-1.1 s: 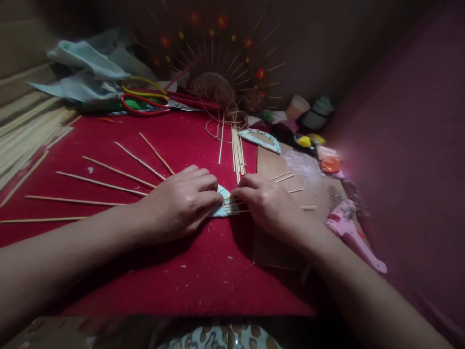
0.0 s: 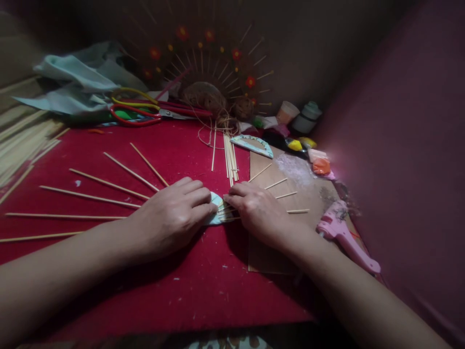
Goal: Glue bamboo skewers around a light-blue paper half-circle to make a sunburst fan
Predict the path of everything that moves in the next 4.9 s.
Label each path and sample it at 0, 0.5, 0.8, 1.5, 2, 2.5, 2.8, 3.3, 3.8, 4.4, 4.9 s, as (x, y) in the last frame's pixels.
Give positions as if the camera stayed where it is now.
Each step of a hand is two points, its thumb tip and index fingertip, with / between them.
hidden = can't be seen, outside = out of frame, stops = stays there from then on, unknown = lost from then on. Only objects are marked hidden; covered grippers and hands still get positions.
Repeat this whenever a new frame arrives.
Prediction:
left hand: (215, 210)/(213, 215) (216, 216)/(217, 214) (215, 214)/(214, 217) (212, 214)/(212, 217) (210, 202)/(212, 200) (204, 190)/(203, 189) (205, 186)/(194, 193) (205, 197)/(217, 192) (211, 208)/(225, 201) (212, 213)/(229, 203) (195, 180)/(193, 165)
right hand: (230, 202)/(225, 207) (230, 204)/(227, 209) (229, 204)/(228, 208) (227, 205)/(228, 208) (228, 203)/(226, 205) (244, 189)/(232, 191) (268, 172)/(260, 181) (247, 201)/(228, 192) (241, 207)/(220, 186) stops

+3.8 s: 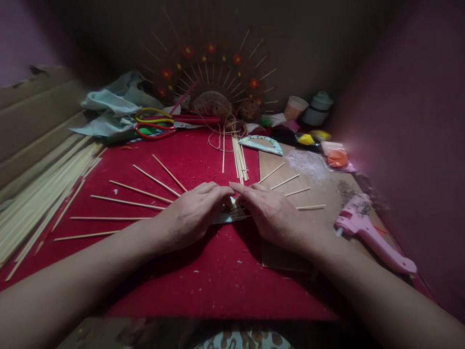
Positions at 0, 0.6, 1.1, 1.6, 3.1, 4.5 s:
pink hot glue gun: (367, 229) (367, 229) (367, 229) (367, 229) (365, 225) (285, 211)
bamboo skewer: (224, 150) (224, 150) (224, 150) (224, 150) (233, 133) (198, 136)
left hand: (222, 207)/(235, 199) (223, 212)/(239, 201) (205, 181)/(202, 168) (215, 153)/(214, 156) (229, 170)/(225, 177) (206, 171)/(202, 181)
right hand: (251, 205)/(230, 186) (251, 203)/(231, 184) (250, 204)/(229, 186) (279, 172)/(275, 178) (356, 188)/(344, 194) (259, 224)/(238, 203)

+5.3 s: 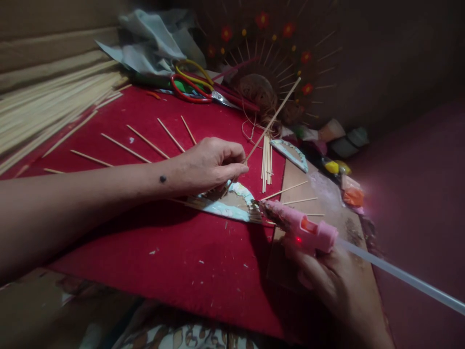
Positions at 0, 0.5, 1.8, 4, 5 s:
pink hot glue gun: (304, 229) (303, 229) (297, 235) hidden (378, 268)
bamboo skewer: (266, 131) (269, 131) (271, 129) (277, 131) (286, 177)
left hand: (247, 169)/(239, 178) (247, 171)/(239, 179) (248, 171)/(239, 179) (250, 174)/(245, 181) (261, 193)/(264, 187)

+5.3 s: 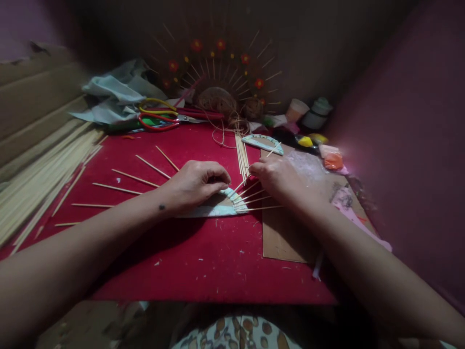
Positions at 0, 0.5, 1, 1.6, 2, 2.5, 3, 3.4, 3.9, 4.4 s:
left hand: (228, 185)/(229, 187) (230, 189)/(231, 192) (231, 193)/(231, 200) (231, 193)/(228, 202) (229, 195)/(228, 202) (229, 196)/(229, 202) (229, 194)/(228, 202) (232, 193)/(229, 202) stops
right hand: (257, 171)/(256, 181) (254, 173)/(254, 183) (253, 175)/(252, 183) (254, 172)/(252, 181) (247, 186)/(246, 192) (245, 187)/(245, 191) (245, 187)/(246, 191) (245, 187)/(246, 191) (247, 187)/(245, 191) (249, 187)/(245, 192)

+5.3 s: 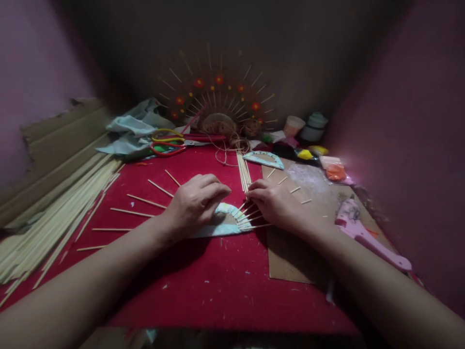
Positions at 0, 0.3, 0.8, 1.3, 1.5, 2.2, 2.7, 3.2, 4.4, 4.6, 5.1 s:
pink hot glue gun: (363, 235) (363, 235) (363, 235) (363, 235) (363, 235) (363, 235) (363, 235) (353, 228) (259, 211) (232, 210) (230, 213)
bamboo skewer: hidden hidden hidden (244, 170) (243, 156) (211, 176) (222, 177) (197, 175) (166, 163) (163, 164) (162, 166)
left hand: (228, 196)/(230, 196) (220, 187)/(220, 191) (218, 187)/(218, 191) (218, 187)/(218, 190) (216, 186)/(217, 190) (221, 180)/(218, 191) (224, 187)/(223, 187) (205, 178)/(215, 184) (176, 163)/(182, 170) (176, 163)/(182, 168) (182, 168)/(186, 174)
right hand: (254, 197)/(245, 203) (255, 174)/(253, 174) (243, 174)/(246, 170) (244, 167)/(245, 166) (246, 162)/(247, 164) (243, 216)/(246, 228) (251, 216)/(257, 233) (359, 230)/(355, 208) (249, 223)/(230, 205) (223, 218)/(208, 205) (219, 224)/(210, 207)

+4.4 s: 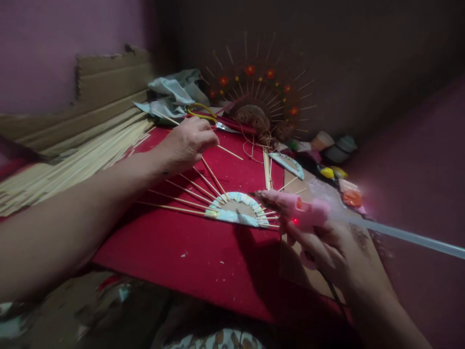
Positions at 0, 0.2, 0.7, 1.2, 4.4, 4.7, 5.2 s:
pink hot glue gun: (299, 210) (266, 200) (256, 201) (257, 205) hidden (356, 250) (356, 250)
bamboo skewer: (205, 138) (201, 139) (201, 140) (201, 141) (217, 169) stops
left hand: (216, 142)/(215, 149) (215, 141)/(215, 148) (220, 147)/(218, 155) (219, 148)/(218, 156) (223, 178)/(217, 182) (224, 178)/(219, 182) (225, 178)/(221, 184)
right hand: (287, 219)/(267, 197) (260, 207)/(244, 191) (253, 211)/(241, 193) (258, 215)/(241, 195) unknown

